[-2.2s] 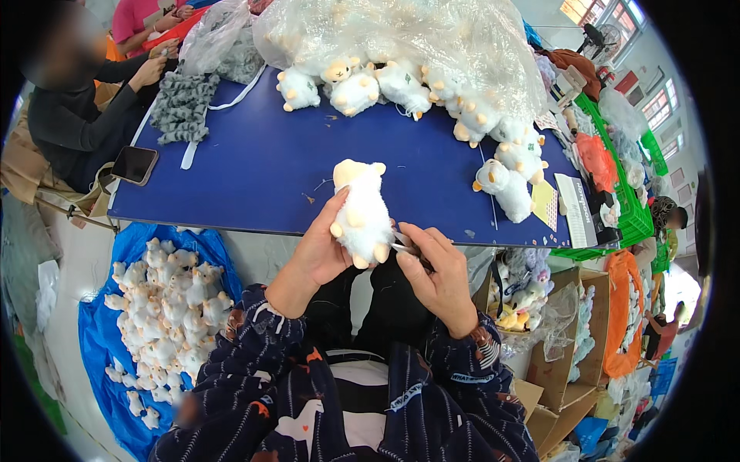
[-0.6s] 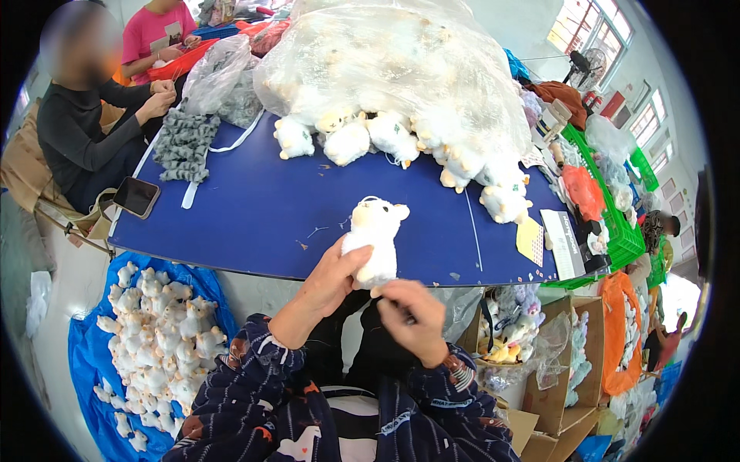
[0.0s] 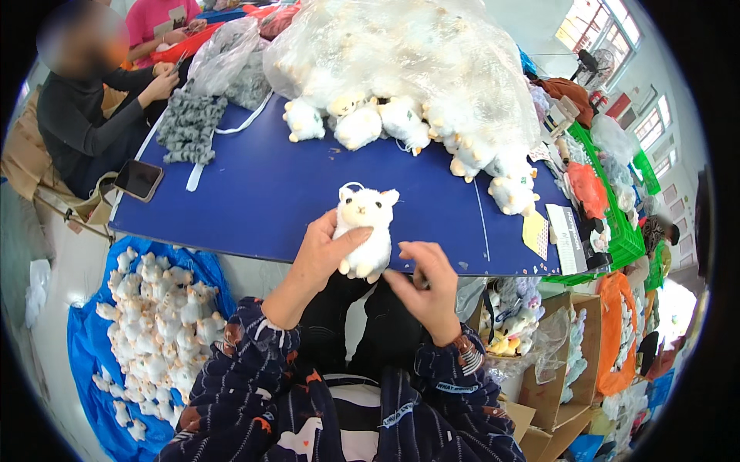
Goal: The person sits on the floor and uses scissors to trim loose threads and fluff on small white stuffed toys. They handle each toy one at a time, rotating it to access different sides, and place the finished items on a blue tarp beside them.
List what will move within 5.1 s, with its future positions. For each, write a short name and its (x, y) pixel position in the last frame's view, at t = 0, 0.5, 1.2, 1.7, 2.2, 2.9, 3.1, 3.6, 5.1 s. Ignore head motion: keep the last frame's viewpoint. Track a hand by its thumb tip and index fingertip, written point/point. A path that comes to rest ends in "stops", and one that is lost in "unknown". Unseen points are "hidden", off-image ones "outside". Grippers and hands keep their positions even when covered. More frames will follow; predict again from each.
white plush sheep toy: (512, 194) (512, 194) (512, 194) (512, 194) (512, 194) (512, 194) (512, 194) (512, 194) (476, 211)
small metal thread scissors: (419, 278) (404, 253) (394, 282) (403, 266) (397, 260) (391, 267) (396, 270) (431, 274) (486, 240)
left hand: (369, 232)/(372, 216) (366, 250)/(367, 230) (359, 284)/(361, 269) (361, 280)/(364, 271) (363, 282)/(371, 271) (366, 281)/(374, 270) (366, 282)/(373, 270) (364, 278)/(366, 271) (316, 257)/(324, 233)
right hand: (389, 270)/(401, 246) (384, 246)/(389, 236) (376, 283)/(381, 268) (381, 263)/(383, 261) (377, 266)/(383, 260) (394, 279)/(402, 255) (397, 281)/(404, 258) (402, 278)/(413, 255) (476, 239)/(484, 226)

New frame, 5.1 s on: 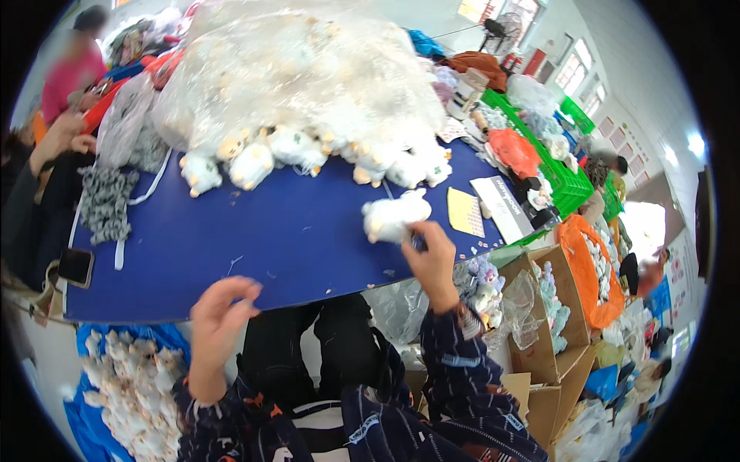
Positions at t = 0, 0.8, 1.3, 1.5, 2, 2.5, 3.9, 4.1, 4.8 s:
white plush sheep toy: (395, 216) (287, 313) (286, 313) (289, 316) (301, 320) (295, 314) (278, 299) (274, 301) (270, 285)
small metal thread scissors: (416, 241) (348, 276) (350, 293) (350, 297) (354, 290) (361, 290) (341, 323) (343, 298) (346, 352)
left hand: (243, 305)/(243, 280) (302, 329)/(296, 279) (275, 304)/(275, 285) (278, 299)/(283, 289) (285, 291)/(286, 281) (304, 319)/(300, 293) (276, 288)/(282, 269) (267, 279)/(277, 266) (255, 265)/(273, 255)
right hand: (405, 242)/(411, 228) (319, 282)/(317, 272) (318, 287)/(318, 279) (320, 288)/(321, 281) (328, 284)/(324, 277) (326, 288)/(329, 273) (319, 316)/(311, 298) (311, 301)/(310, 292) (310, 359)/(315, 352)

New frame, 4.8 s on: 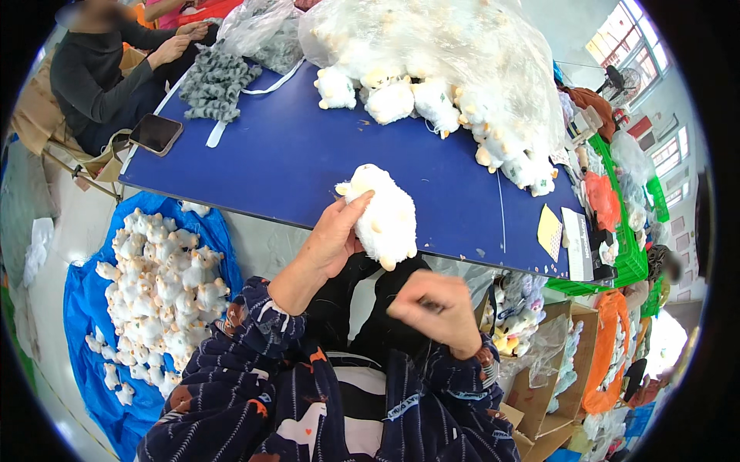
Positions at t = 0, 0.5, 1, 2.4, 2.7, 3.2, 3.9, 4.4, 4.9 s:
white plush sheep toy: (382, 215) (385, 215) (387, 212) (389, 212) (394, 215) (401, 216) stops
small metal thread scissors: (430, 305) (404, 252) (426, 244) (420, 220) (431, 225) (413, 246) (411, 236) (418, 246) (416, 252)
left hand: (368, 192)/(383, 191) (370, 191)/(381, 192) (375, 188)/(383, 189) (379, 230)/(390, 204) (384, 230)/(392, 204) (389, 233)/(398, 206) (394, 232)/(403, 210) stops
right hand: (391, 301)/(399, 295) (407, 266)/(416, 234) (409, 257)/(427, 229) (396, 229)/(410, 202) (415, 235)/(424, 211) (413, 256)/(420, 240) (410, 244)/(417, 234) (412, 251)/(420, 236) (408, 257)/(415, 240)

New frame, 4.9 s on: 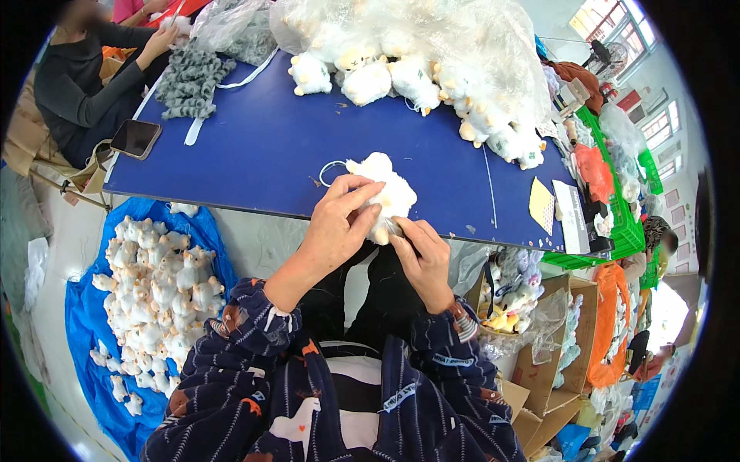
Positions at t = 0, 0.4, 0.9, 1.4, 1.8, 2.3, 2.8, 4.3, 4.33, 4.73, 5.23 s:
white plush sheep toy: (385, 195) (384, 197) (481, 241) hidden hidden hidden hidden hidden hidden hidden hidden
white plush sheep toy: (367, 82) (367, 82) (367, 82) (367, 82) (367, 82) (367, 82) (369, 150) (387, 179) stops
white plush sheep toy: (415, 83) (415, 83) (415, 83) (415, 83) (415, 83) (415, 83) (412, 107) (423, 117) stops
small metal thread scissors: (400, 232) (411, 246) (502, 278) (508, 248) (511, 222) (398, 96) (426, 152) (399, 226) (398, 223) (395, 209) (396, 210)
left hand: (375, 209)/(382, 187) (363, 209)/(370, 185) (350, 190)/(359, 181) (358, 193)/(367, 182) (347, 189)/(355, 182) (359, 202)/(364, 194) (345, 187)/(344, 159) (372, 208)/(374, 200) stops
right hand: (393, 237)/(399, 219) (395, 242)/(403, 230) (495, 276)/(495, 266) (560, 380)/(556, 377) (500, 204)/(501, 196) (391, 97)/(399, 92) (401, 156)/(404, 157) (395, 235)/(405, 204) (396, 232)/(405, 203) (399, 222)/(408, 196) (400, 222)/(409, 197)

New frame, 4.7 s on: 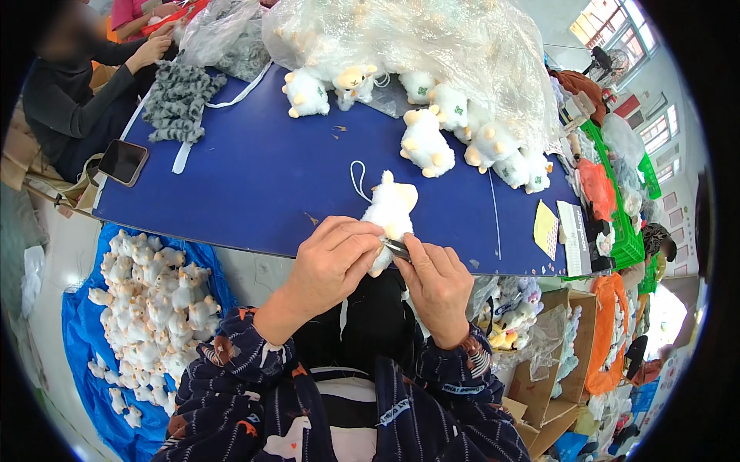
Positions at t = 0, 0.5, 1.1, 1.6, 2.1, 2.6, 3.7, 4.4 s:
white plush sheep toy: (388, 219) (389, 220) (389, 220) (390, 220) (387, 220) (377, 218) (365, 222) (376, 242)
small metal thread scissors: (395, 247) (397, 248) (400, 250) (427, 254) (425, 225) (419, 224) (404, 286) (434, 282)
left hand: (374, 247)/(374, 240) (373, 248)/(375, 242) (373, 250)/(375, 243) (380, 252)/(376, 244) (383, 240)/(376, 228) (359, 272)/(364, 247) (362, 257)/(349, 203) (374, 258)/(378, 231)
right hand: (400, 259)/(410, 235) (401, 259)/(411, 236) (401, 257)/(411, 236) (403, 252)/(416, 230) (403, 229)/(406, 230) (396, 231)/(398, 220) (380, 284)/(395, 263) (404, 272)/(412, 255)

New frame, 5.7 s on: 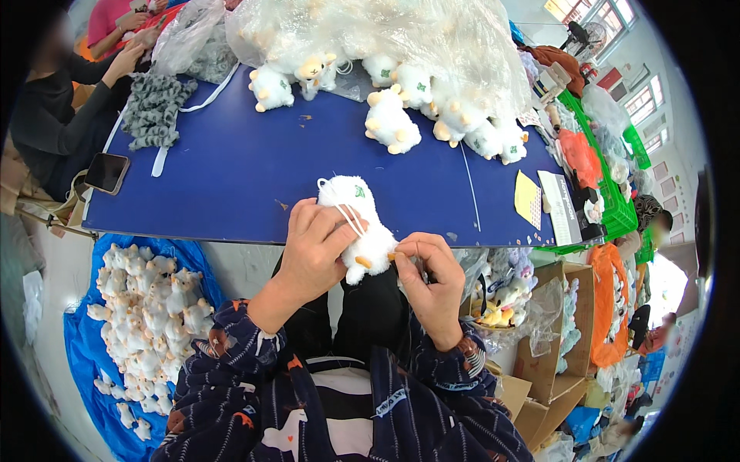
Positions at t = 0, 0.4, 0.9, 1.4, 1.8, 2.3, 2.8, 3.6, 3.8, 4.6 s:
white plush sheep toy: (356, 225) (357, 227) (362, 221) (359, 218) (359, 213) (358, 214) (348, 202) (343, 202) (349, 199) (374, 209)
small metal thread scissors: (422, 267) (409, 270) (419, 245) (419, 243) (417, 262) (408, 270) (404, 260) (412, 233) (414, 227) (428, 200)
left hand: (355, 243)/(363, 228) (354, 249)/(368, 229) (369, 276)/(377, 238) (380, 278)/(381, 249) (369, 273)/(377, 240) (370, 267)/(378, 237) (359, 243)/(358, 207) (365, 253)/(361, 209) (359, 245)/(361, 203) (366, 228)/(365, 193)
right hand: (396, 265)/(403, 249) (393, 267)/(400, 256) (400, 255)/(392, 250) (400, 252)/(390, 249) (389, 263)/(390, 255) (380, 266)/(392, 254) (401, 264)/(402, 239) (404, 248)/(404, 234) (394, 234)/(400, 210) (406, 196)/(396, 192)

